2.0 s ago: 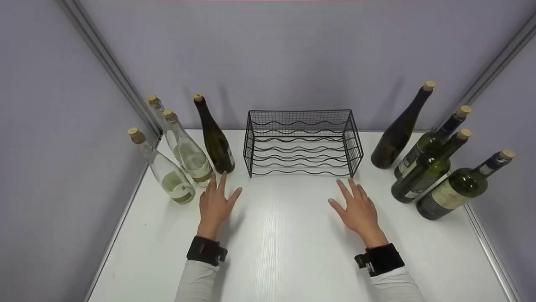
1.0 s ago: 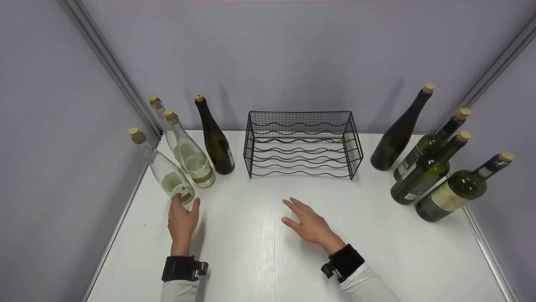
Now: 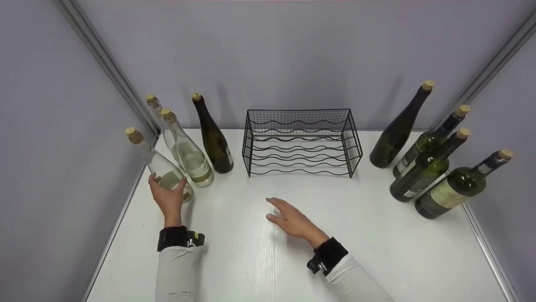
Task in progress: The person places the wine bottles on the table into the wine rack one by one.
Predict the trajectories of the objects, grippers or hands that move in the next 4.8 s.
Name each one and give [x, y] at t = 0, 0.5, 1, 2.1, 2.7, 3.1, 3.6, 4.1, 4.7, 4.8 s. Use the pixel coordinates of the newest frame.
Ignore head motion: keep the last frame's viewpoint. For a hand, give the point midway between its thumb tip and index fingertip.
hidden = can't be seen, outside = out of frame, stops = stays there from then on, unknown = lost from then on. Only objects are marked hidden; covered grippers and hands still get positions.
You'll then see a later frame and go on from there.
clear glass wine bottle with cork: [164, 171] [164, 170] [170, 175] [209, 184] [225, 194] [233, 199] [246, 205] [254, 206] [273, 204] [279, 202]
left hand: [167, 175] [169, 175] [176, 178] [202, 185] [217, 192] [224, 197] [239, 203] [249, 204] [262, 203] [260, 201]
right hand: [266, 207] [267, 206] [269, 205] [273, 185] [273, 194] [275, 213] [277, 219] [287, 221] [305, 223] [310, 224]

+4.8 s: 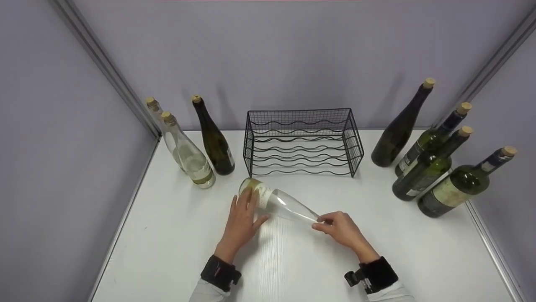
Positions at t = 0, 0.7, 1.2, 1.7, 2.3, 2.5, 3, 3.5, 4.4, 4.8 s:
clear glass wine bottle with cork: [281, 203] [316, 195] [337, 191] [345, 186] [345, 176] [345, 172] [343, 164] [339, 160] stops
left hand: [262, 202] [272, 203] [290, 205] [301, 206] [308, 210] [310, 211] [313, 208] unknown
right hand: [312, 225] [346, 228] [363, 228] [367, 224] [360, 215] [356, 211] [350, 198] [346, 191] [342, 189] [341, 190]

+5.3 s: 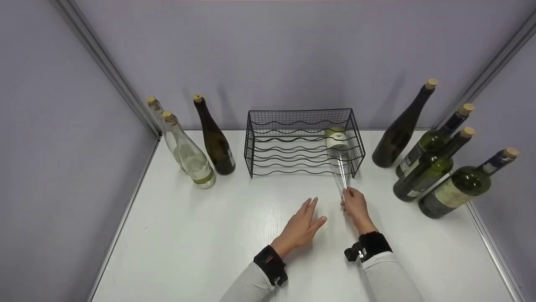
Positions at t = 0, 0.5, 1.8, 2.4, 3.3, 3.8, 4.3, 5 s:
left hand: [320, 207] [317, 208] [258, 193] [220, 190] [190, 172] [192, 160] [193, 158] [201, 165]
right hand: [344, 188] [344, 189] [307, 198] [284, 207] [270, 205] [269, 201] [269, 198] [270, 196]

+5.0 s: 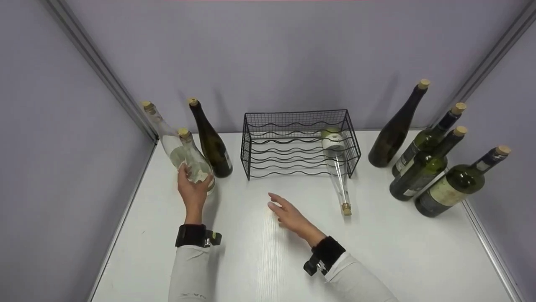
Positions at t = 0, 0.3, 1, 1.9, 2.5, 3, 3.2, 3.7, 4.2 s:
clear glass wine bottle with cork: [196, 165] [204, 168] [230, 180] [243, 195] [252, 199] [266, 201] [274, 197] [291, 195] [306, 190]
left hand: [198, 169] [205, 172] [225, 182] [240, 194] [249, 198] [265, 203] [264, 200] [264, 202] [273, 205]
right hand: [268, 198] [271, 196] [274, 188] [273, 207] [281, 213] [298, 217] [307, 216] [324, 218] [337, 218]

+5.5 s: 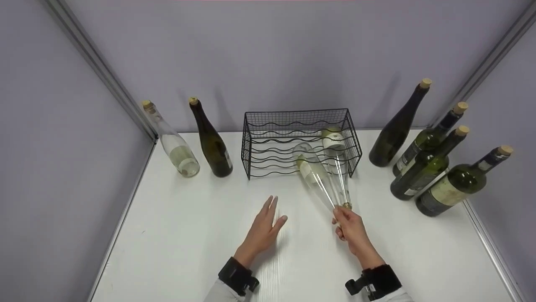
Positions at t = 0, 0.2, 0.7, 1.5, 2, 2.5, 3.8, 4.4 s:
clear glass wine bottle with cork: [317, 177] [315, 174] [312, 165] stops
left hand: [280, 207] [281, 206] [282, 204] [286, 204] [286, 205] [286, 205] [301, 208] unknown
right hand: [332, 208] [328, 205] [320, 196] [319, 191] [316, 187] [312, 196] [312, 198] [313, 201]

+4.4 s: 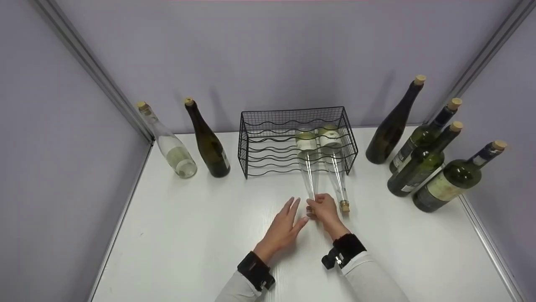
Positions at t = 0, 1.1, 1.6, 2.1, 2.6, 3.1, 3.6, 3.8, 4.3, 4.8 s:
right hand: [310, 199] [310, 198] [311, 198] [319, 197] [331, 196] [372, 192] [415, 204] [428, 204] [440, 193] [439, 186]

